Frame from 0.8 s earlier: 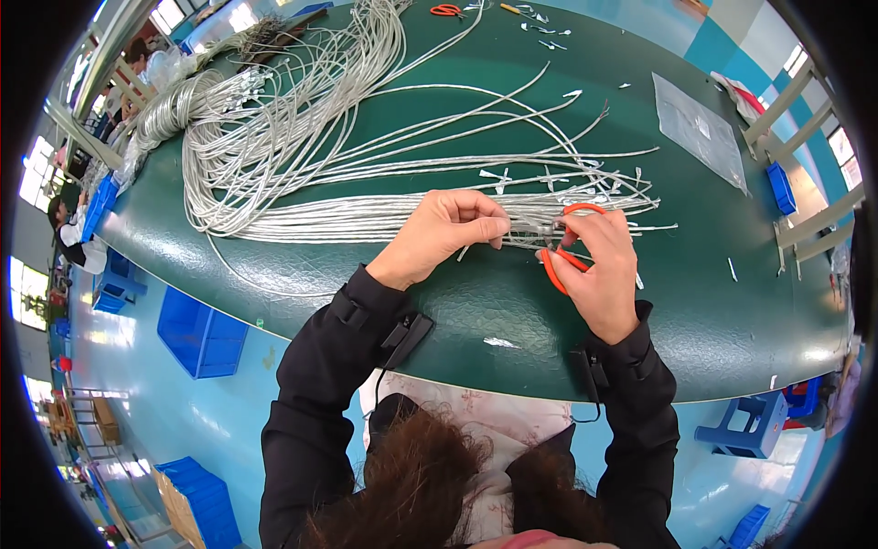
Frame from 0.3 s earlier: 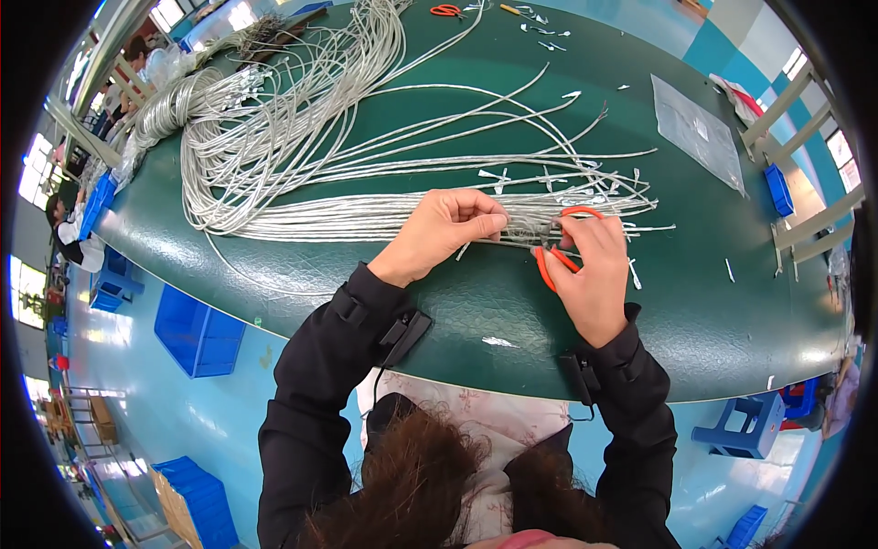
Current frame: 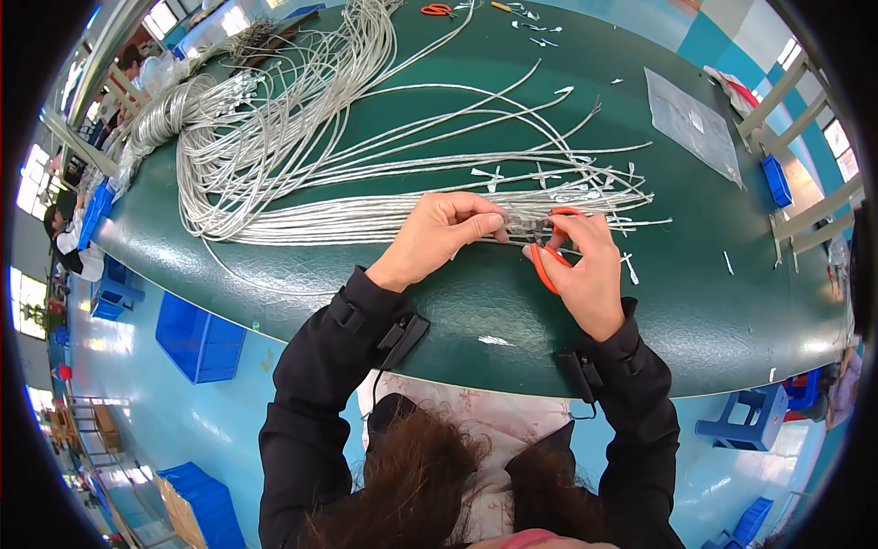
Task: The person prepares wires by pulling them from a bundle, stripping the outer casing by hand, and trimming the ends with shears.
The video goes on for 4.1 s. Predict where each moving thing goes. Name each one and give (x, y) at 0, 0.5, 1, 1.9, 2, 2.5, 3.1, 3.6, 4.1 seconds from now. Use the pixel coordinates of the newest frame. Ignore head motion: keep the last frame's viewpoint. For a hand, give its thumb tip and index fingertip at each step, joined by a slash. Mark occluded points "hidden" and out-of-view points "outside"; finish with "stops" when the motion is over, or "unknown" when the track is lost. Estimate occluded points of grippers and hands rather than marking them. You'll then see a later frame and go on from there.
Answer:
orange-handled shears: (547, 242) (550, 240) (552, 241) (555, 239) (555, 240) (550, 240) (551, 240) (597, 215) (577, 226)
silver wire: (508, 242) (508, 243) (512, 243) (516, 248) (518, 248) (513, 248) (513, 249) (492, 267) (487, 270)
left hand: (497, 223)/(503, 221) (501, 218)/(495, 212) (504, 226)/(509, 210) (507, 228)/(523, 215) (507, 231)/(523, 220) (507, 234)/(522, 229) (503, 236)/(515, 237) (490, 248)/(498, 260) (486, 237)/(497, 245)
right hand: (540, 250)/(555, 217) (537, 247)/(554, 219) (540, 241)/(541, 224) (544, 241)/(550, 220) (544, 242)/(552, 220) (542, 242)/(544, 223) (547, 237)/(540, 224) (585, 217)/(568, 219) (585, 216)/(591, 202)

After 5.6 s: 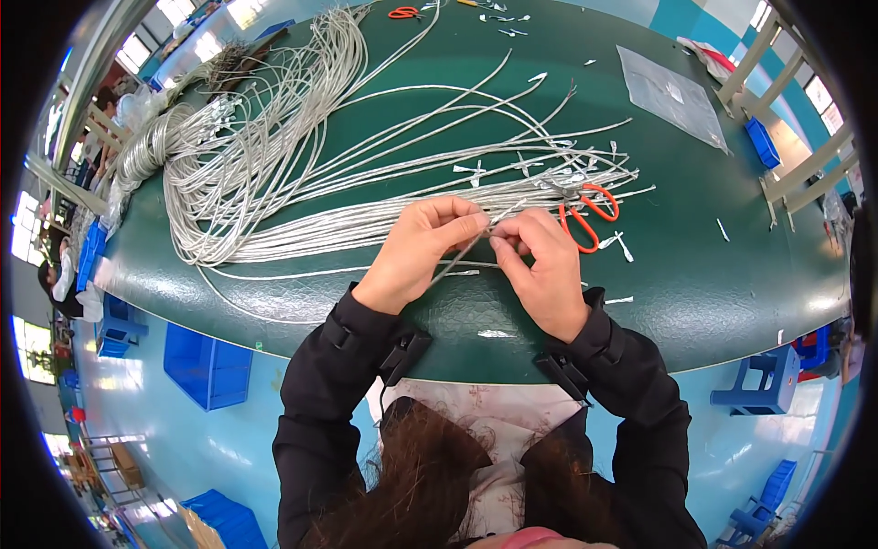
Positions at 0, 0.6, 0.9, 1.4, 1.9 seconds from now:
right hand: (497, 245)/(501, 238) (508, 236)/(511, 229) (509, 234)/(511, 228) (507, 231)/(519, 206) (509, 230)/(506, 222)

